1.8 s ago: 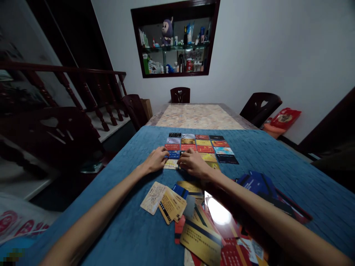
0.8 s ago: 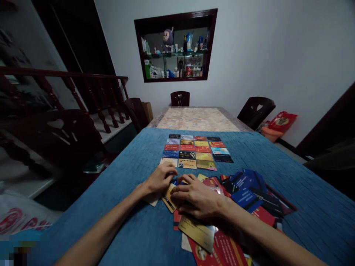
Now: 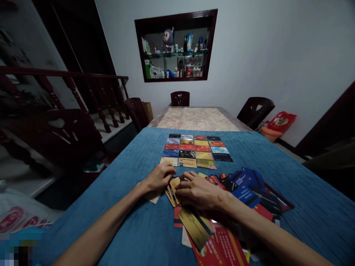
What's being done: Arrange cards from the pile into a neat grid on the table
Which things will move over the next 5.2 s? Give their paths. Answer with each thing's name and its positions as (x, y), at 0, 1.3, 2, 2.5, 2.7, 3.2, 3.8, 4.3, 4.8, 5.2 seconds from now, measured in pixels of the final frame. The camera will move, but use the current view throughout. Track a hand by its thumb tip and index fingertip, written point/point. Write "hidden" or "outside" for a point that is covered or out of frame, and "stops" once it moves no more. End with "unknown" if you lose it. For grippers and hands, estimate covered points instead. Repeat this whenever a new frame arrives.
gold VIP card: (177, 188) (184, 178) (185, 171) (181, 173) (180, 175) (181, 172) (183, 173) (185, 167) (188, 161) (188, 159)
left hand: (172, 174)/(177, 178) (171, 177)/(179, 175) (172, 174)/(177, 175) (171, 172)/(175, 174) (171, 172)/(175, 174) (170, 170)/(174, 170) (172, 171)/(176, 171) (175, 172)/(179, 162) (178, 168)/(184, 155) (181, 164)/(184, 155)
right hand: (180, 201)/(180, 200) (191, 171)/(188, 174) (193, 170)/(187, 164) (191, 175)/(183, 170) (189, 179)/(182, 172) (191, 175)/(185, 161) (191, 175)/(184, 167) (192, 171)/(187, 162) (196, 168)/(192, 156) (194, 164)/(193, 156)

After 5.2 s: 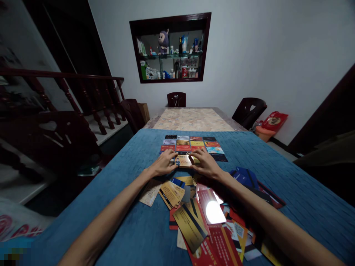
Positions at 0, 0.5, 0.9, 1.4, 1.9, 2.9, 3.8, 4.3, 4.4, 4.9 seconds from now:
left hand: (176, 166)/(180, 157) (177, 168)/(178, 162) (177, 168)/(178, 164) (177, 167)/(179, 164) (177, 168)/(179, 166) (202, 198)/(208, 197) (206, 205)/(206, 199) (217, 221)/(212, 199) (217, 218)/(212, 199) (215, 218)/(212, 200)
right hand: (190, 165)/(188, 158) (189, 168)/(189, 165) (188, 169)/(189, 166) (188, 167)/(188, 165) (189, 167)/(188, 166) (189, 161)/(187, 160) (216, 193)/(205, 192) (219, 194)/(207, 191) stops

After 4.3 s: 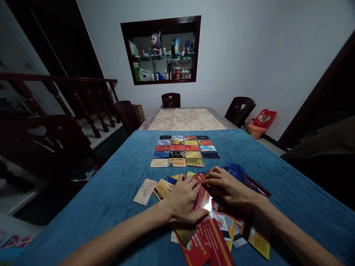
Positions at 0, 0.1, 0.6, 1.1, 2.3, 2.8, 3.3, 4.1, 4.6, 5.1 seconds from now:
glossy red card: (202, 195) (202, 196) (203, 195) (202, 189) (198, 182) (197, 182) (198, 180) (194, 174) (179, 159) (166, 147)
left hand: (209, 215)/(204, 194) (208, 212)/(204, 195) (207, 212)/(204, 196) (199, 199)/(203, 194) (188, 183)/(196, 180) (188, 183)/(196, 180) (186, 181)/(193, 177) (185, 180)/(191, 166) (170, 164)/(175, 153) (159, 151)/(164, 144)
right hand: (210, 189)/(199, 187) (210, 189)/(200, 188) (211, 190)/(198, 187) (211, 183)/(205, 182) (210, 178)/(205, 175) (210, 181)/(204, 175) (206, 183)/(201, 172) (203, 180)/(198, 165) (185, 165)/(182, 153) (172, 151)/(170, 144)

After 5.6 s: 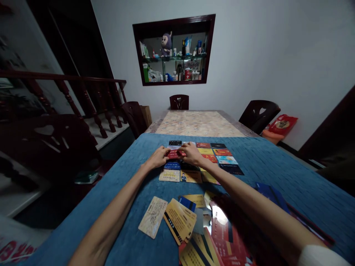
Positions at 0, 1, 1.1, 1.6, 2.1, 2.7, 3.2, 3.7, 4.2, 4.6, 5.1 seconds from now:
left hand: (167, 158)/(171, 153) (166, 157)/(171, 157) (166, 158)/(171, 156) (163, 159)/(170, 158) (162, 159)/(170, 156) (165, 156)/(170, 152) (169, 164)/(176, 161) (171, 184)/(181, 180) (170, 189)/(181, 186) (171, 189)/(179, 188) (171, 194)/(181, 192)
right hand: (179, 157)/(177, 152) (180, 157)/(177, 156) (180, 157)/(177, 156) (180, 157)/(178, 156) (179, 156)/(177, 156) (180, 157)/(178, 153) (185, 174)/(183, 171) (171, 240)/(181, 221) (177, 238)/(180, 223) (176, 237)/(180, 224) (180, 229)/(182, 229)

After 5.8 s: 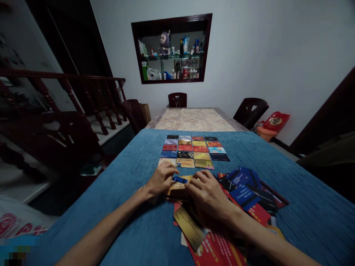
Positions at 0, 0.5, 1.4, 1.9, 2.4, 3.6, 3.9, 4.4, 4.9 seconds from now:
gold VIP card: (179, 188) (185, 181) (186, 176) (187, 175) (188, 168) (186, 163) stops
left hand: (173, 174)/(180, 176) (179, 177)/(183, 179) (175, 173)/(178, 174) (176, 175)/(179, 170) (176, 173)/(182, 159) (179, 167)/(181, 163) (179, 167)/(181, 164) stops
right hand: (187, 189)/(187, 190) (192, 178)/(190, 179) (195, 177)/(190, 171) (196, 176)/(191, 169) (195, 171)/(191, 162) (191, 169)/(192, 165) stops

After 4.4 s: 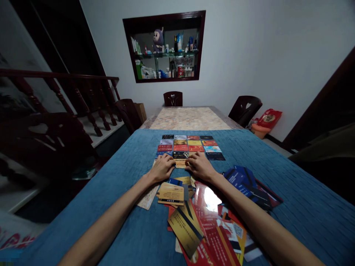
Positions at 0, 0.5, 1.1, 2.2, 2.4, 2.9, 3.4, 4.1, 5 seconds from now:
red card with gold stripe: (220, 247) (220, 247) (220, 247) (228, 260) (227, 252) (218, 207) (207, 193) (201, 185) (202, 178)
left hand: (174, 167)/(177, 165) (174, 167)/(179, 166) (174, 167)/(178, 165) (223, 260)/(227, 237) (223, 249)/(224, 232) (209, 193)/(213, 193) (202, 181)/(205, 183) (203, 174)/(203, 173) (194, 176)/(198, 175)
right hand: (185, 168)/(186, 165) (185, 168)/(186, 166) (186, 165)/(185, 164) (207, 172)/(206, 174) (209, 173)/(208, 175) (211, 175)/(209, 178) (210, 181)/(202, 173) (211, 176)/(207, 175) (212, 174)/(208, 174)

